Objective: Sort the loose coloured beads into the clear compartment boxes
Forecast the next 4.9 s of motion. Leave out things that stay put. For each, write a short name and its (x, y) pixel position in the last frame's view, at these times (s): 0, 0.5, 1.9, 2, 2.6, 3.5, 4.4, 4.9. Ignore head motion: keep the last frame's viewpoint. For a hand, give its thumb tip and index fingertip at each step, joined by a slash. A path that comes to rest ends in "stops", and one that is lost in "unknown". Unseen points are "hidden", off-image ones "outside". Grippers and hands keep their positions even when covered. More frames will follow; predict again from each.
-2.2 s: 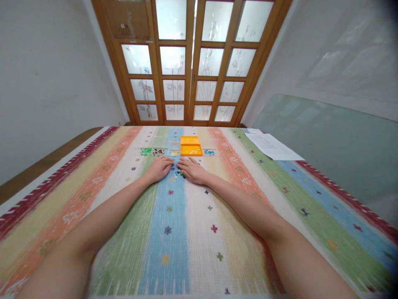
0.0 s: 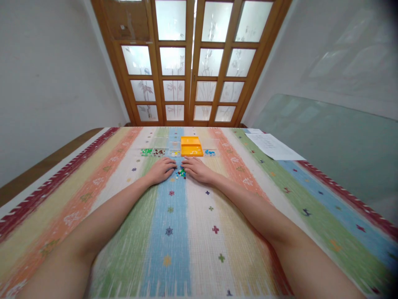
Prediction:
left hand: (174, 170)/(179, 168) (171, 167)/(175, 167) (159, 156)/(161, 151) (159, 157)/(162, 152) (175, 172)/(178, 172) (170, 166)/(170, 167) (172, 168)/(173, 170) (177, 179)/(177, 177)
right hand: (185, 170)/(179, 168) (181, 173)/(175, 171) (187, 166)/(182, 164) (187, 166)/(182, 164) (187, 166)/(182, 164) (181, 178)/(174, 176) (200, 153)/(196, 148) (207, 151)/(205, 151)

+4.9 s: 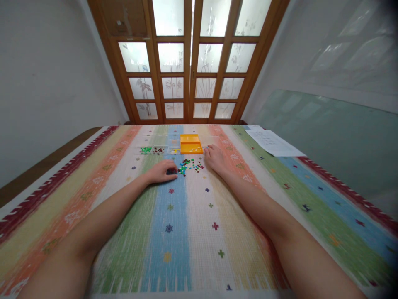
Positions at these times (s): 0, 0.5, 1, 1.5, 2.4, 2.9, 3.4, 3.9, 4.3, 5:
left hand: (177, 177)/(177, 175) (177, 172)/(177, 172) (170, 165)/(173, 163) (166, 161)/(169, 160) (164, 160)/(167, 160) (169, 164)/(173, 164) (178, 173)/(185, 167) stops
right hand: (206, 149)/(205, 149) (204, 150)/(201, 152) (194, 156)/(192, 157) (177, 175)/(172, 169) (173, 174)/(168, 169) (193, 151)/(189, 148) (195, 154)/(193, 154) (194, 160)/(193, 160) (189, 160)/(187, 160) (185, 162)/(183, 163)

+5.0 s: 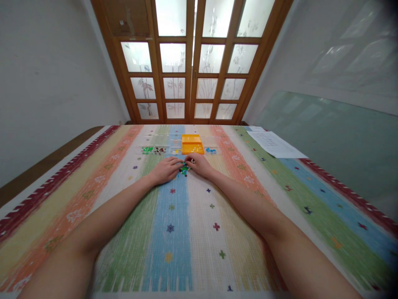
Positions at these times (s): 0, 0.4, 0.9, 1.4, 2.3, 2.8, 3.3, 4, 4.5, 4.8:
green bead: hidden (175, 156) (147, 147) hidden hidden hidden hidden hidden hidden hidden
dark brown bead: hidden hidden hidden hidden hidden hidden (177, 163) (164, 156) (159, 153) (157, 150)
left hand: (179, 171)/(186, 167) (173, 164)/(178, 160) (147, 151)/(149, 146) (165, 159)/(169, 155) (171, 170)/(182, 169) (172, 169)/(182, 169) (171, 167)/(181, 165) (163, 159)/(166, 158) (159, 156)/(161, 155) (157, 154)/(159, 146)

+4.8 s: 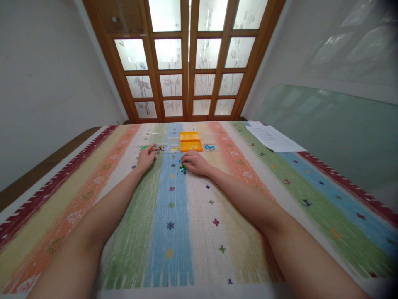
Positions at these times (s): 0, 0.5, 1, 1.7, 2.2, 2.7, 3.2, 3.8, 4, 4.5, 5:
blue bead: hidden hidden (191, 148) (202, 143) hidden hidden hidden hidden hidden hidden hidden
green bead: hidden hidden hidden hidden hidden hidden (174, 164) (166, 155) (155, 149) (143, 145) hidden
blue bead: hidden hidden hidden hidden hidden hidden hidden hidden hidden (183, 157) (195, 145)
left hand: (155, 153)/(157, 145) (159, 155)/(163, 148) (170, 163)/(175, 160) (175, 167)/(181, 163) (180, 171)/(187, 168) (177, 169)/(183, 167) (174, 166)/(176, 167) (166, 157)/(168, 157) (155, 151)/(158, 148) (145, 147)/(143, 142) (150, 151)/(152, 143)
right hand: (183, 164)/(181, 165) (181, 167)/(178, 170) (192, 150)/(189, 150) (203, 142)/(201, 144) (202, 142)/(201, 141) (196, 147)/(193, 148) (184, 161)/(180, 159) (183, 162)/(181, 163) (183, 163)/(182, 163) (183, 159)/(182, 159) (197, 146)/(196, 146)

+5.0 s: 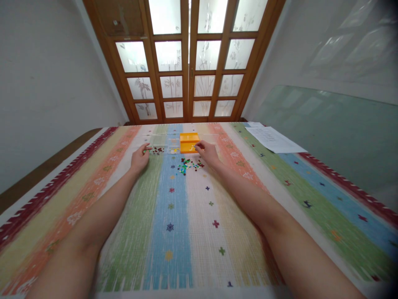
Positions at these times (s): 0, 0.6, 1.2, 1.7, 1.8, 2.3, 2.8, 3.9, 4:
blue bead: (195, 146) (210, 144) hidden hidden hidden hidden hidden hidden hidden
blue bead: hidden hidden hidden hidden hidden hidden (179, 166) (198, 146) (199, 144)
left hand: (150, 152)/(152, 144) (170, 164)/(174, 163) (179, 172)/(181, 173) (174, 165)/(174, 166) (172, 163)/(172, 165) (171, 163)/(171, 165) (172, 163)/(172, 165) (177, 169)/(180, 169) (177, 169)/(179, 169)
right hand: (197, 147)/(196, 147) (212, 145)/(210, 143) (199, 151)/(198, 151) (185, 161)/(184, 162) (183, 164)/(181, 165) (179, 173)/(177, 171) (180, 170)/(179, 169) (198, 147)/(197, 147) (200, 146)/(198, 144)

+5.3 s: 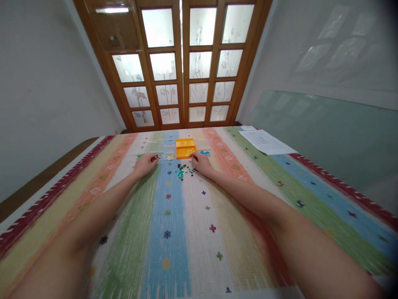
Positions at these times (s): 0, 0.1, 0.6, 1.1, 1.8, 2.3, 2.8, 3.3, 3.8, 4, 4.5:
left hand: (157, 161)/(157, 162) (157, 158)/(156, 160) (165, 155)/(164, 158) (191, 175)/(191, 166) (182, 176)/(187, 166) (178, 167)/(180, 166) (177, 166)/(180, 166) (177, 166)/(180, 164) (174, 164)/(176, 165) (173, 164)/(175, 166) (171, 164)/(172, 165)
right hand: (194, 159)/(190, 158) (194, 161)/(190, 160) (198, 165)/(194, 166) (199, 166)/(197, 167) (196, 169)/(194, 170) (190, 168)/(186, 168) (193, 161)/(188, 158) (194, 160)/(190, 157) (192, 163)/(188, 161) (189, 167)/(184, 166) (189, 168)/(184, 167)

